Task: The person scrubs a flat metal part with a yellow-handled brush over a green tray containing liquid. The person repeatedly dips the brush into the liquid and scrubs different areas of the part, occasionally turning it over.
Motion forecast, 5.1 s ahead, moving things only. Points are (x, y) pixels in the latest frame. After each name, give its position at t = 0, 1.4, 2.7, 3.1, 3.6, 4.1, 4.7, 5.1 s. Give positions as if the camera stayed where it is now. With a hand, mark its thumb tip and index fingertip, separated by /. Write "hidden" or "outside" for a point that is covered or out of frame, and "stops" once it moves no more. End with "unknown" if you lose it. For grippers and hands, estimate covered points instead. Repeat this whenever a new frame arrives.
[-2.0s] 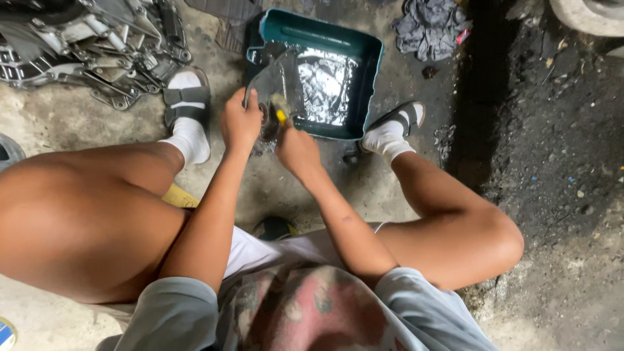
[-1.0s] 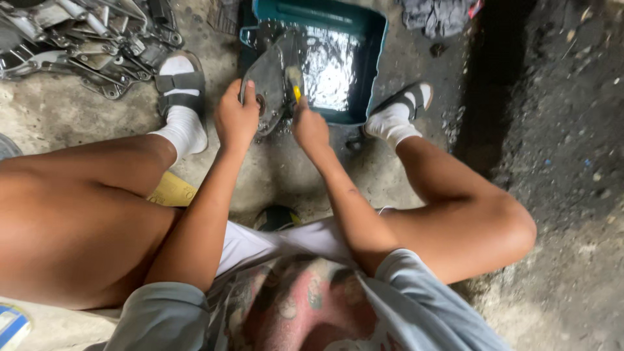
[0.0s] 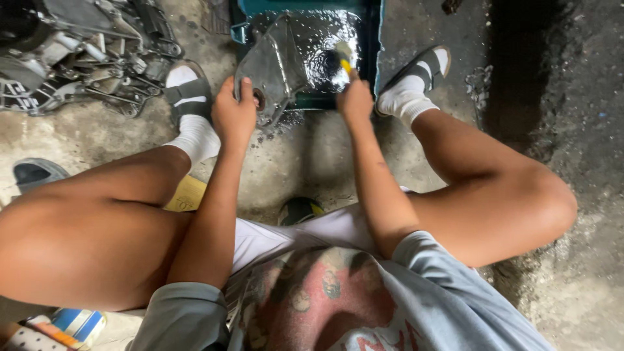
flat gray metal part: (271, 70) (285, 88) (285, 81) (280, 75) (272, 70) (277, 70) (273, 66) (273, 66)
yellow-handled brush: (346, 64) (291, 129) (294, 119) (298, 113) (351, 85) (291, 103) (289, 103) (322, 80)
left hand: (247, 78)/(246, 81) (270, 88)/(264, 81) (269, 86)/(262, 78) (256, 81)/(249, 74) (257, 78)/(250, 70) (260, 79)/(253, 69) (254, 77)/(246, 68) (254, 76)/(247, 67)
right hand: (344, 84)/(350, 65) (301, 149)/(294, 129) (296, 144)/(292, 126) (307, 127)/(305, 116) (343, 88)/(352, 87) (296, 110)/(300, 105) (294, 124)/(298, 114) (326, 83)/(339, 88)

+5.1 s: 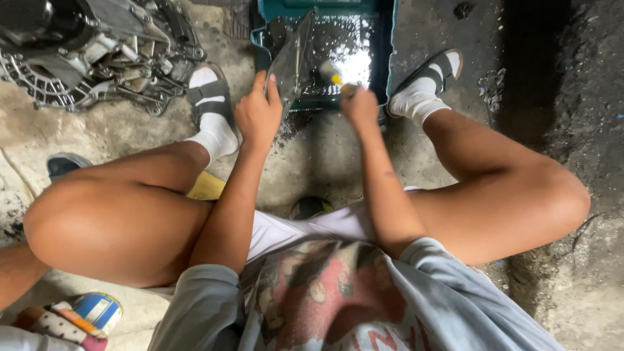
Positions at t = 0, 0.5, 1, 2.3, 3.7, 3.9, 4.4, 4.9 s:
yellow-handled brush: (336, 79) (335, 92) (319, 78) (321, 73) (337, 84) (373, 76) (316, 88) (316, 85)
left hand: (274, 73)/(267, 65) (280, 71)/(274, 64) (281, 72)/(275, 64) (267, 60)/(258, 57) (282, 75)/(275, 67) (279, 72)/(271, 64) stops
right hand: (340, 82)/(353, 87) (335, 90)/(340, 83) (318, 74)/(319, 76) (320, 65)/(321, 63) (338, 86)/(345, 84) (369, 84)/(374, 66) (315, 94)/(315, 79) (321, 95)/(312, 77)

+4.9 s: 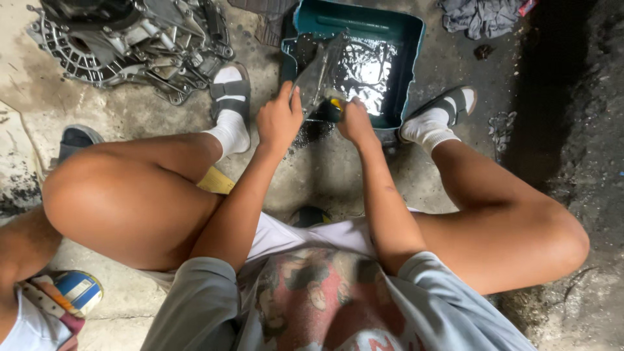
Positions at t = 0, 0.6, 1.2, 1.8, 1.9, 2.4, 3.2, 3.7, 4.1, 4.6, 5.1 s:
flat gray metal part: (319, 75) (324, 73) (325, 72) (324, 71) (324, 69) (322, 70) (318, 65) (321, 71) (327, 83) (332, 73) (323, 78)
yellow-handled brush: (335, 101) (332, 100) (341, 103) (362, 95) (347, 91) (344, 92) (326, 77) (341, 66) (360, 68) (366, 96) (368, 58)
left hand: (300, 82)/(294, 72) (309, 84)/(304, 75) (306, 81)/(300, 73) (305, 81)/(297, 71) (305, 81)/(297, 71) (303, 81)/(295, 71) (300, 75)/(291, 71) (303, 76)/(297, 77) (310, 89)/(301, 89) (313, 90)/(302, 87) (306, 91)/(299, 91)
right hand: (338, 111)/(332, 93) (333, 115)/(329, 99) (336, 104)/(337, 84) (353, 88)/(358, 87) (344, 86)/(348, 82) (346, 82)/(344, 79) (323, 87)/(323, 85) (338, 76)/(343, 56) (357, 78)/(360, 65) (365, 93)/(373, 96) (370, 72)/(373, 62)

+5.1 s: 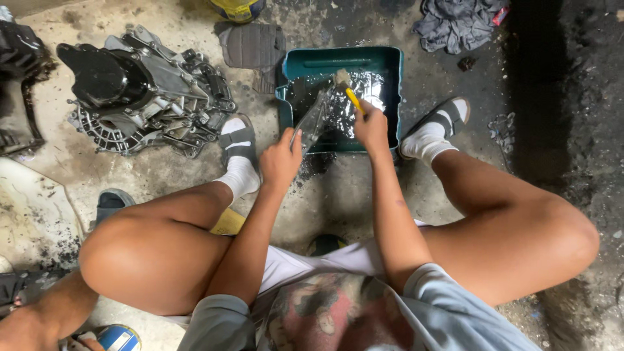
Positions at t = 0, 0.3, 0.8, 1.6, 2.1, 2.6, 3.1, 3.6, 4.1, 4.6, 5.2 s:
flat gray metal part: (313, 119) (316, 118) (328, 125) (328, 149) (324, 152) (324, 148) (316, 116) (310, 126) (309, 132) (311, 132) (308, 122)
yellow-handled brush: (351, 95) (337, 109) (391, 111) (374, 120) (359, 129) (360, 128) (372, 132) (328, 157) (329, 157) (329, 153) (362, 125)
left hand: (300, 133)/(294, 133) (300, 132)/(293, 131) (296, 150)/(301, 130) (310, 190)/(322, 158) (324, 190)/(292, 166) (308, 154)/(307, 151) (296, 132)/(295, 129) (289, 130)/(291, 130) (291, 135)/(294, 135) (290, 134)/(293, 134) (284, 126)/(288, 129)
right hand: (355, 106)/(357, 97) (341, 115)/(343, 113) (393, 109)/(393, 110) (375, 114)/(377, 116) (359, 130)/(360, 132) (359, 132)/(366, 135) (355, 142)/(372, 127) (334, 173)/(333, 160) (332, 180)/(335, 175) (332, 169)/(330, 162) (365, 126)/(369, 122)

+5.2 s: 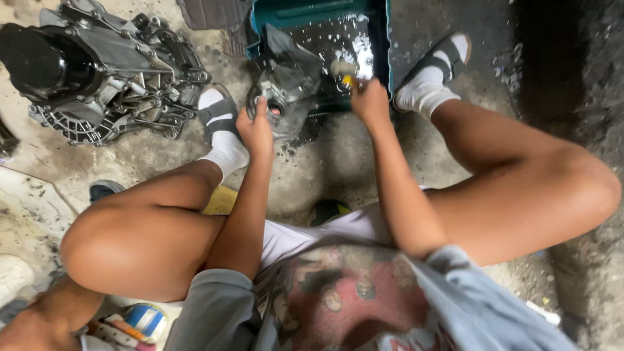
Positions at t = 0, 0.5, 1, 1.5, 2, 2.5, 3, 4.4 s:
yellow-handled brush: (348, 79) (338, 93) (309, 117) (313, 112) (313, 121) (304, 139) (297, 135) (310, 140)
left hand: (260, 92)/(265, 94) (257, 96)/(259, 97) (259, 98)/(264, 103) (257, 97)/(260, 100) (242, 96)/(258, 94) (249, 98)/(273, 95) (258, 96)/(279, 88) (269, 101)/(272, 94)
right hand: (352, 80)/(356, 74) (332, 97)/(335, 92) (309, 126)/(308, 121) (310, 123)/(311, 121) (311, 134)/(310, 131) (308, 155)/(307, 152) (308, 158)/(301, 138) (319, 164)/(315, 154)

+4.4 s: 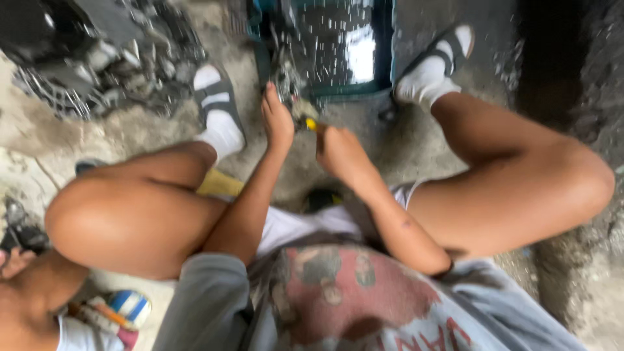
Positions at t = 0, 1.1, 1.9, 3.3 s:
flat gray metal part: (287, 60) (286, 55) (301, 43) (297, 39)
yellow-handled brush: (311, 123) (309, 121) (310, 123) (304, 79)
left hand: (269, 80)/(272, 74) (264, 79)/(285, 80) (284, 86)/(285, 77) (282, 72)/(285, 87)
right hand: (319, 147)/(315, 137) (320, 133)/(320, 134) (324, 139)/(320, 136) (308, 98)/(314, 95)

